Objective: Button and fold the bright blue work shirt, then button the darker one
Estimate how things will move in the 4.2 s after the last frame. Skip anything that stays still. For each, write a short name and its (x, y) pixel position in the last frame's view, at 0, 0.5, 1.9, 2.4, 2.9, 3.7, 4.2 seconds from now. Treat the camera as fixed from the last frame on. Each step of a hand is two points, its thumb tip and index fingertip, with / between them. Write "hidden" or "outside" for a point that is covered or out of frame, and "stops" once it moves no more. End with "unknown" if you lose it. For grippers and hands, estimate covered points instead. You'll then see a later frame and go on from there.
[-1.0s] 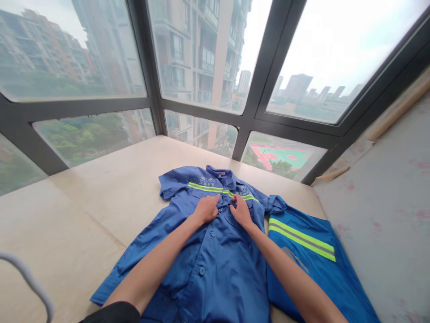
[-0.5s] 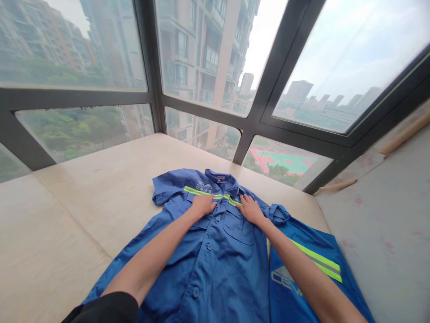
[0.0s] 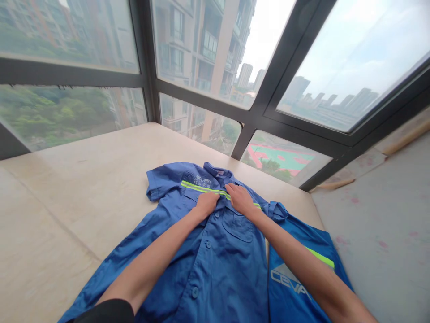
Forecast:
left hand: (216, 198)/(219, 198) (224, 200)/(222, 197) (222, 192)/(222, 195) (223, 192)/(223, 195) (224, 194)/(223, 197) (222, 190)/(221, 196) (221, 191)/(221, 195)
right hand: (232, 196)/(225, 187) (233, 198)/(225, 197) (225, 194)/(224, 194) stops

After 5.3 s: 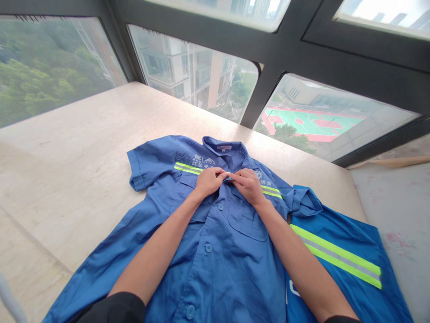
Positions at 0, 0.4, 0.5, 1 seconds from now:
left hand: (227, 173)/(227, 177) (235, 178)/(229, 181) (234, 183)/(229, 180) (226, 181)/(228, 179)

